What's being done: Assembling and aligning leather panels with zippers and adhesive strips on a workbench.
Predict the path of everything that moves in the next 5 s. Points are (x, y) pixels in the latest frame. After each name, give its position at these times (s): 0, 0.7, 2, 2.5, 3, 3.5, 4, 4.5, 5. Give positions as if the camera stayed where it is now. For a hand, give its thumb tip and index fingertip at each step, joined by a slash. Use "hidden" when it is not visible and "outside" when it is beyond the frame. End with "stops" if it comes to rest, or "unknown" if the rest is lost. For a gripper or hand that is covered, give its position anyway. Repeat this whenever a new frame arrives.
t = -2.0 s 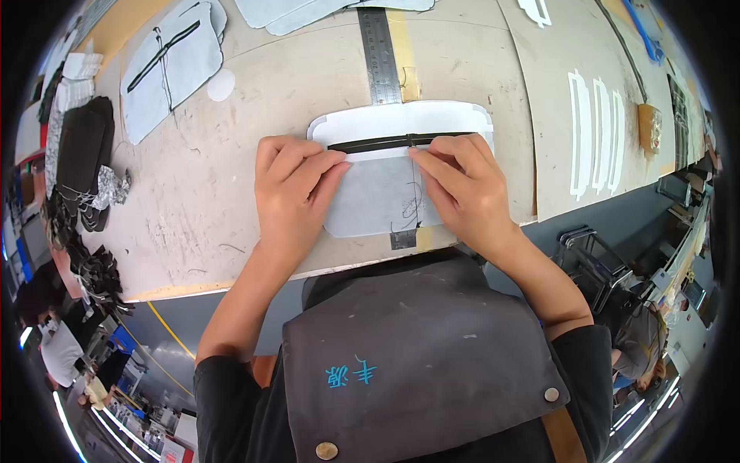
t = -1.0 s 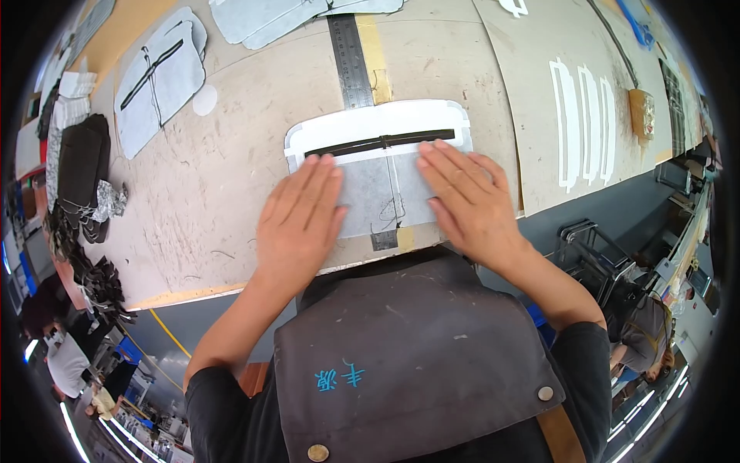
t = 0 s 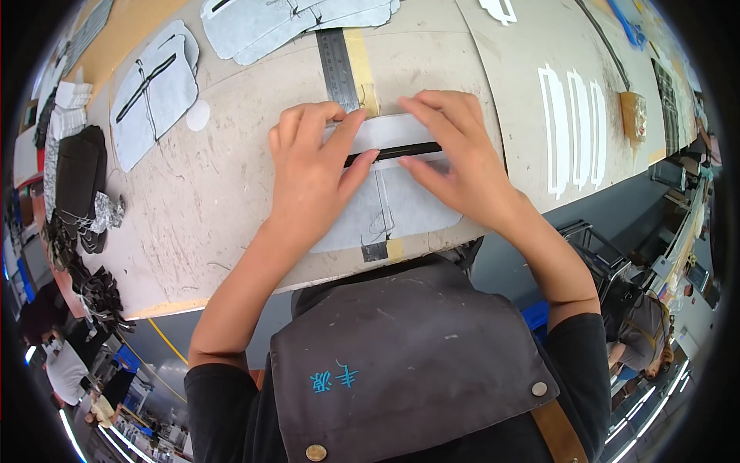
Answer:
white slotted adhesive strip: (379, 132) (401, 163) (375, 130) (372, 130) (366, 134) (368, 136) (368, 136) (376, 137) (378, 144)
left hand: (358, 151)/(363, 121) (385, 163)/(372, 158) (364, 116)/(349, 118) (360, 124)/(353, 114) (295, 158)/(287, 151) (346, 213)/(331, 144) (375, 239)/(370, 172) (322, 210)/(302, 158) (359, 157)/(358, 143)
right hand: (413, 158)/(409, 101) (392, 162)/(382, 125) (426, 178)/(412, 149) (394, 177)/(372, 157) (394, 169)/(384, 137) (403, 191)/(402, 130) (400, 211)/(394, 145) (438, 185)/(445, 123) (455, 132)/(455, 105)

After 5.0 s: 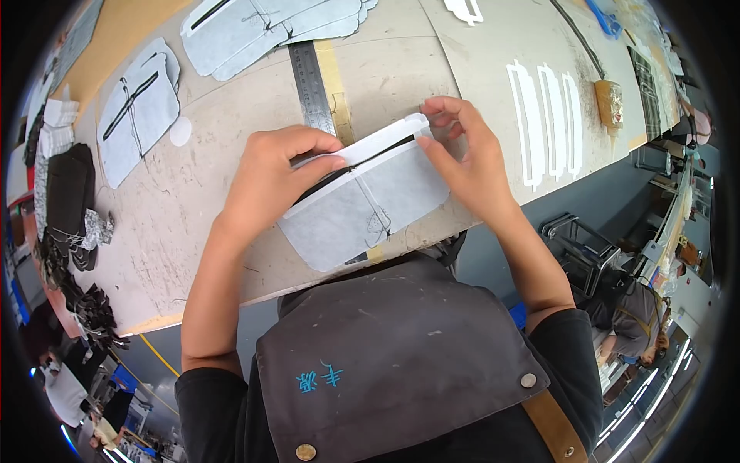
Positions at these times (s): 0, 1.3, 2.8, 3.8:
grey leather panel with zipper slot: (364, 194) (364, 172) (260, 26) (260, 26)
white slotted adhesive strip: (353, 152) (352, 129) (234, 2) (234, 2)
grey leather panel with zipper slot: (136, 118) (136, 118) (139, 117) (365, 156)
left hand: (335, 165)/(333, 152) (273, 169)/(276, 168) (185, 115)/(178, 100) (313, 156)/(294, 116)
right hand: (427, 134)/(426, 108) (439, 121)/(437, 100) outside (424, 118)/(421, 105)

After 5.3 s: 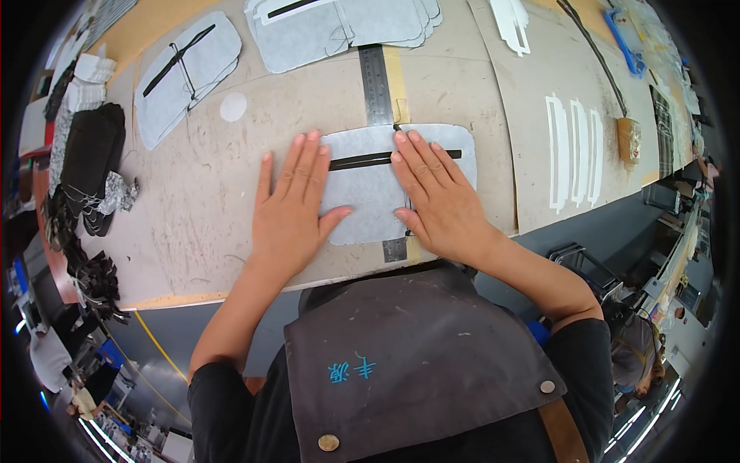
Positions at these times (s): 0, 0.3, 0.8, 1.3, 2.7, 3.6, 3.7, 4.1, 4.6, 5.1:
white slotted adhesive strip: (558, 153) (558, 153) (558, 153) (558, 153) (468, 155) (395, 143) stops
left hand: (344, 210)/(321, 149) (414, 209)/(406, 136) (396, 223)/(396, 145) (423, 199)/(440, 134) (425, 163)/(412, 156) (314, 151)/(308, 155) (317, 150)/(307, 153) stops

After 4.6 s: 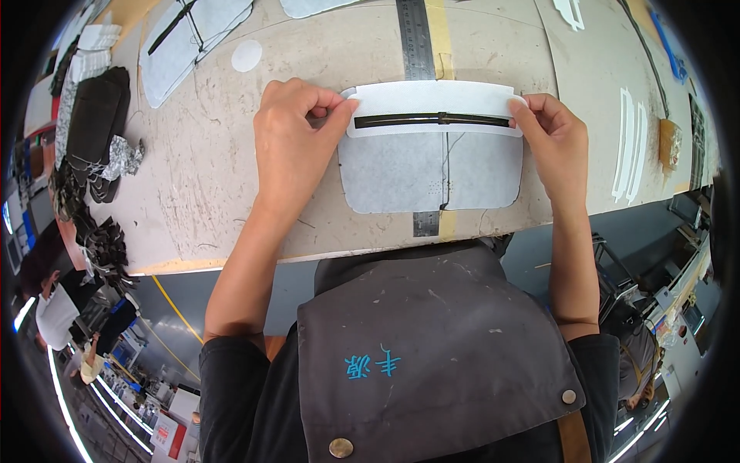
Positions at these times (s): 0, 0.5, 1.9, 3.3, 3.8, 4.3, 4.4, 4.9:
left hand: (350, 105)/(336, 108) (349, 107)/(336, 110) (340, 109)/(327, 111) (328, 155)/(346, 136) (331, 157)/(339, 139) (449, 145)/(455, 130) stops
right hand: (510, 102)/(510, 106) (511, 103)/(513, 108) (502, 110)/(512, 115) (522, 163)/(515, 128) (521, 153)/(522, 126) (507, 157)/(505, 134) (510, 154)/(510, 135) (493, 156)/(491, 139)

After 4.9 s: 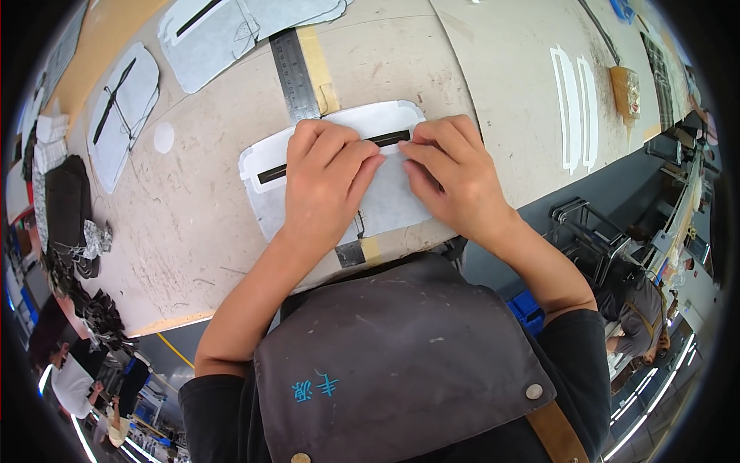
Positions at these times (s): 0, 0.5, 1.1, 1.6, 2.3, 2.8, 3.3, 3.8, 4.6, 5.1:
white slotted adhesive strip: (335, 125) (339, 127) (340, 127) (340, 127) (344, 126) (358, 132) (352, 123) (348, 121) (346, 121) (341, 122)
left hand: (374, 162)/(371, 151) (293, 184)/(287, 175) (326, 200)/(328, 177) (283, 220)/(287, 191) (336, 152)/(333, 119) (343, 150)/(332, 144) (344, 117)/(321, 127) (338, 105)/(316, 114) (336, 116)/(320, 118) (331, 113)/(322, 110)
right hand: (419, 164)/(409, 148) (379, 169)/(366, 157) (382, 188)/(356, 160) (423, 189)/(405, 146) (366, 151)/(348, 105) (369, 154)/(349, 119) (405, 163)/(394, 144) (402, 164)/(388, 143) (398, 163)/(378, 134) (370, 170)/(346, 151)

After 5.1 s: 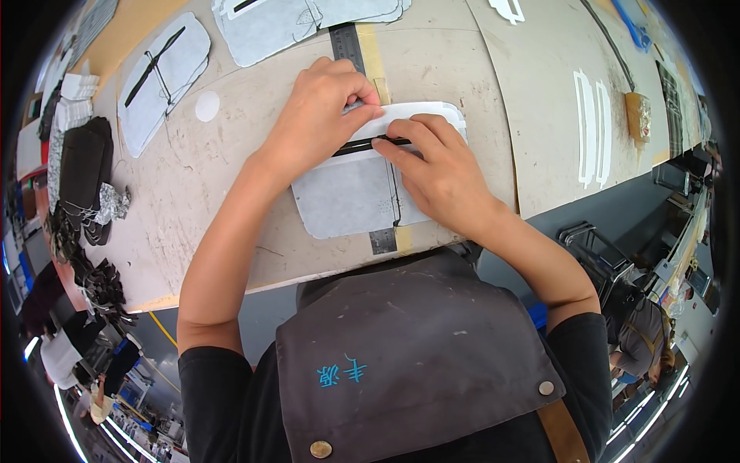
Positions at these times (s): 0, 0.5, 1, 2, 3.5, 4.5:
left hand: (373, 108)/(366, 105) (339, 112)/(336, 101) (344, 115)/(335, 115) (310, 147)/(305, 141) (366, 199)/(353, 131) (410, 123)/(403, 116)
right hand: (404, 166)/(385, 146) (404, 164)/(375, 145) (397, 168)/(361, 150) (405, 161)/(378, 124) (403, 182)/(393, 126) (453, 130)/(446, 109)

